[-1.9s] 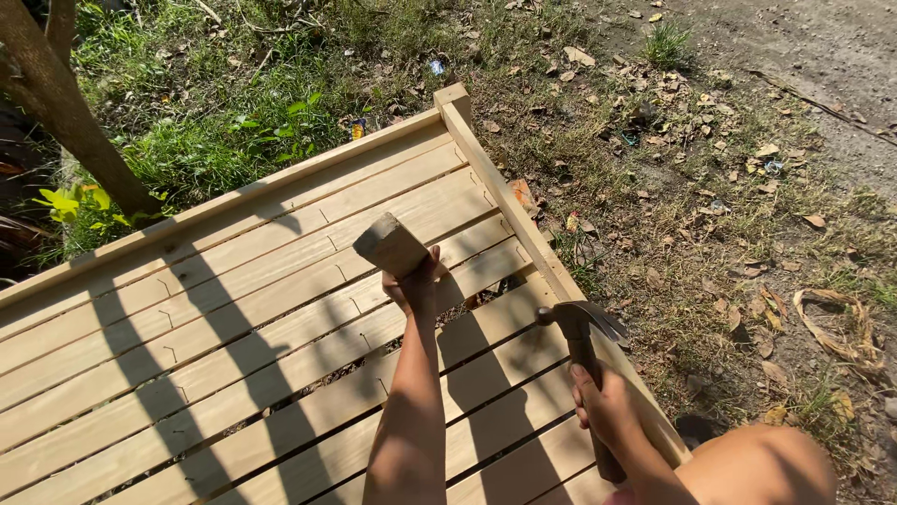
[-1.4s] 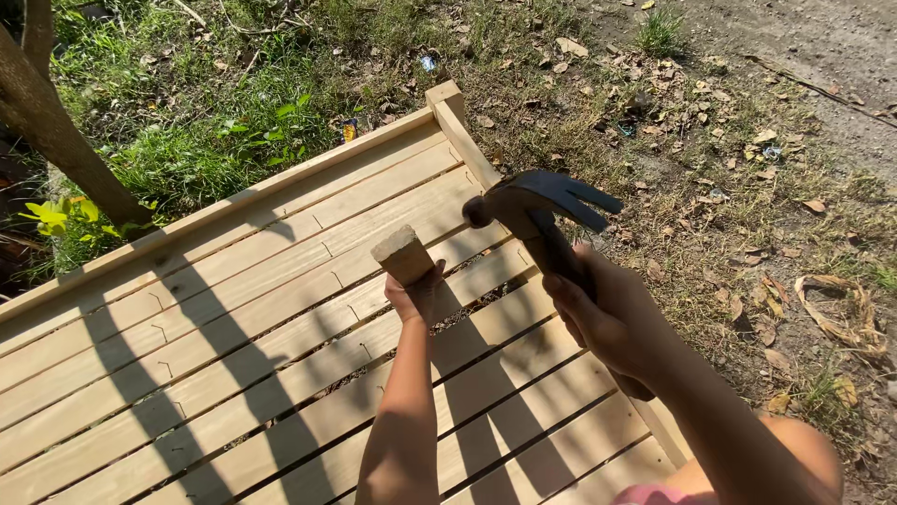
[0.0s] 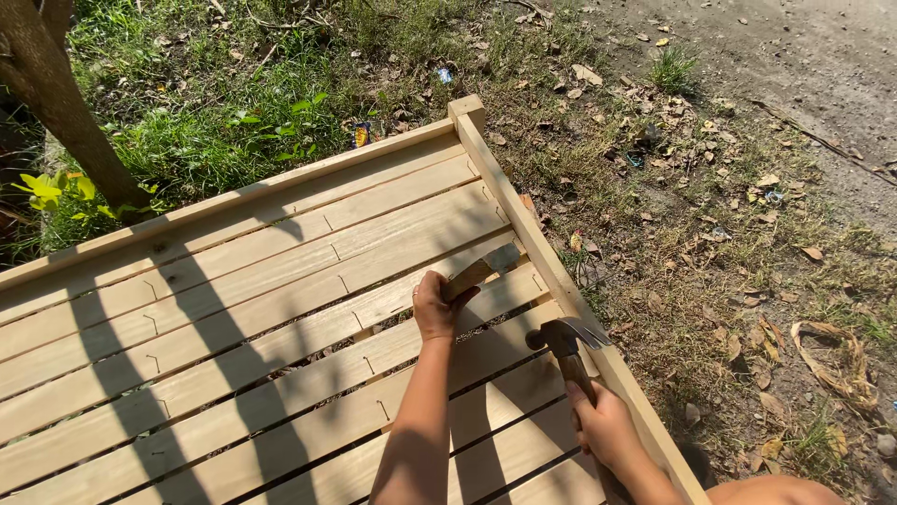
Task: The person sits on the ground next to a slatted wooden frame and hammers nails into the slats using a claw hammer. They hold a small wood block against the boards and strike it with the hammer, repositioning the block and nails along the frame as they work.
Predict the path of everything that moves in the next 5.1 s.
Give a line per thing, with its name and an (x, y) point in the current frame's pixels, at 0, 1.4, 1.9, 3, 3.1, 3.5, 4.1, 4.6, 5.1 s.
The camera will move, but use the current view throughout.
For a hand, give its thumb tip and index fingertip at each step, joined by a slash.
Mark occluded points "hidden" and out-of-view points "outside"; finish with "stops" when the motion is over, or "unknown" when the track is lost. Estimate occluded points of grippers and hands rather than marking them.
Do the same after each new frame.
claw hammer: (576, 382) (490, 435) (490, 435) (490, 435) (490, 435) (490, 435) (533, 437) (588, 343) (612, 299)
small wood block: (474, 274) (452, 293) (456, 297) (454, 293) (458, 293) (463, 289) (464, 291) (471, 290) (476, 291)
left hand: (474, 290)/(442, 287) (456, 311)/(423, 311) (459, 319)/(426, 317) (454, 316)/(420, 316) (459, 316)/(424, 316) (467, 312)/(431, 311) (466, 313)/(434, 312) (478, 314)/(445, 311) (479, 313)/(451, 309)
right hand: (569, 384)/(570, 402) (470, 337)/(484, 296) (471, 340)/(482, 306) (468, 332)/(471, 304) (471, 333)/(473, 304) (482, 340)/(480, 303) (559, 487)/(548, 447) (583, 387)/(602, 370) (594, 340)/(601, 357)

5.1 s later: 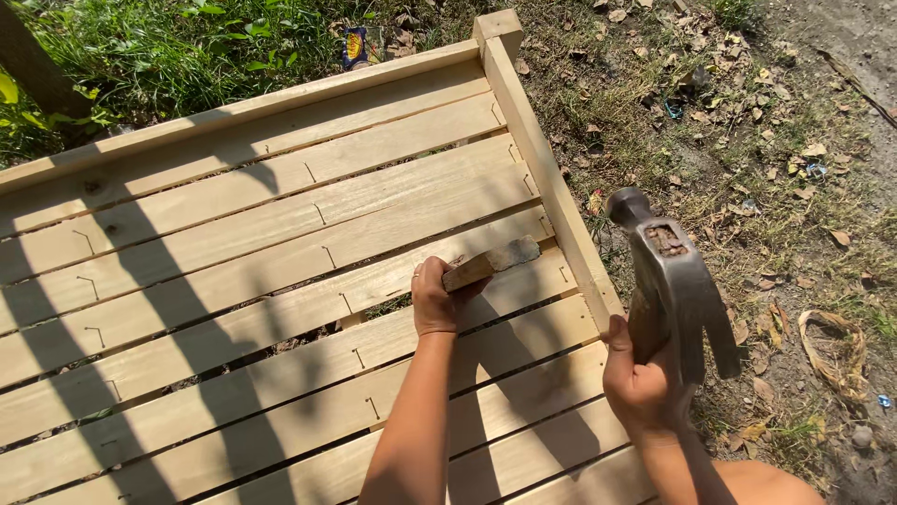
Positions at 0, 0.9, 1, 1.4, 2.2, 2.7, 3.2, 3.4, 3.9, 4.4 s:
claw hammer: (655, 309) (580, 326) (574, 360) (558, 365) (527, 364) (567, 281) (559, 241) (560, 270) (573, 249) (601, 253)
small wood block: (486, 268) (475, 246) (475, 247) (499, 190) (280, 395) stops
left hand: (480, 277)/(450, 271) (477, 255)/(449, 247) (473, 251)/(454, 234) (454, 201)/(436, 173) (427, 298)/(402, 268) (405, 315)/(388, 275) (413, 363)/(397, 321) (435, 371)/(418, 328) (446, 356)/(427, 316) (447, 314)/(433, 273)
right hand: (609, 331)/(612, 345) (556, 319)/(566, 329) (550, 346)/(554, 353) (524, 350)/(533, 356) (503, 381)/(517, 357) (511, 306)/(522, 288) (547, 294)/(553, 263) (564, 304)/(575, 286) (580, 275)/(588, 257) (561, 251)/(570, 262)

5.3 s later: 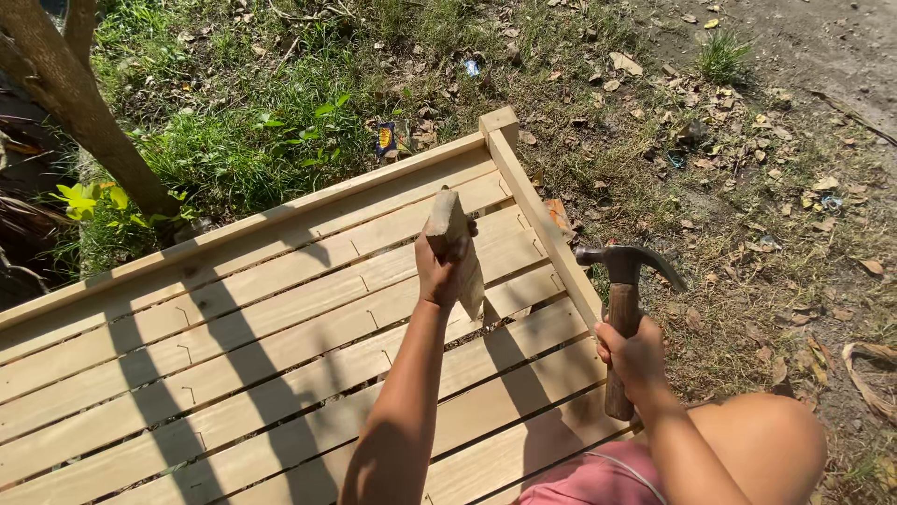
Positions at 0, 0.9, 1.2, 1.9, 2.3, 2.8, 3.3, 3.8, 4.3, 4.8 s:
claw hammer: (622, 311) (593, 326) (603, 319) (613, 326) (605, 346) (607, 327) (616, 302) (585, 318) (590, 333) (569, 333)
small wood block: (455, 252) (494, 364) (481, 315) (483, 257) (500, 275) (497, 274) (510, 268) (508, 267) (444, 245) (436, 217)
left hand: (467, 241)/(453, 197) (507, 402)/(535, 384) (500, 312)/(494, 288) (499, 263)/(485, 255) (513, 282)/(504, 263) (514, 281)/(501, 266) (532, 278)/(515, 266) (533, 275)/(514, 261) (486, 253)/(472, 226) (451, 222)/(443, 210)
right hand: (595, 325)/(604, 323) (571, 337)/(578, 333) (578, 332)/(587, 328) (591, 330)/(598, 331) (583, 351)/(593, 361) (586, 336)/(606, 335) (583, 310)/(601, 299) (574, 312)/(598, 308) (572, 333)/(579, 349) (554, 333)/(559, 346)

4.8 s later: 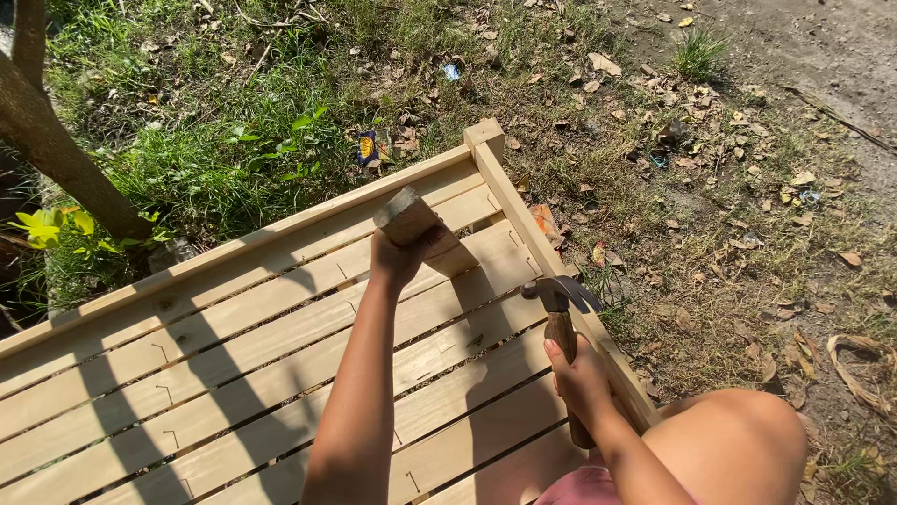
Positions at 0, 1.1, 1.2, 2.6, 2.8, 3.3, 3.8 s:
claw hammer: (563, 341) (571, 346) (568, 343) (578, 322) (650, 294) (611, 318) (592, 303)
small wood block: (425, 234) (419, 279) (422, 291) (446, 289) (457, 297) (492, 294) (468, 288)
left hand: (439, 234)/(430, 223) (450, 293)/(439, 270) (450, 302)/(441, 281) (477, 295)/(466, 280) (483, 296)/(469, 285) (515, 298)/(499, 278) (494, 298)/(484, 279)
right hand: (548, 342)/(554, 354) (554, 348)/(560, 357) (552, 346)/(558, 354) (566, 339)/(565, 328) (643, 299)/(625, 303) (615, 347)/(604, 318) (580, 313)/(587, 307)

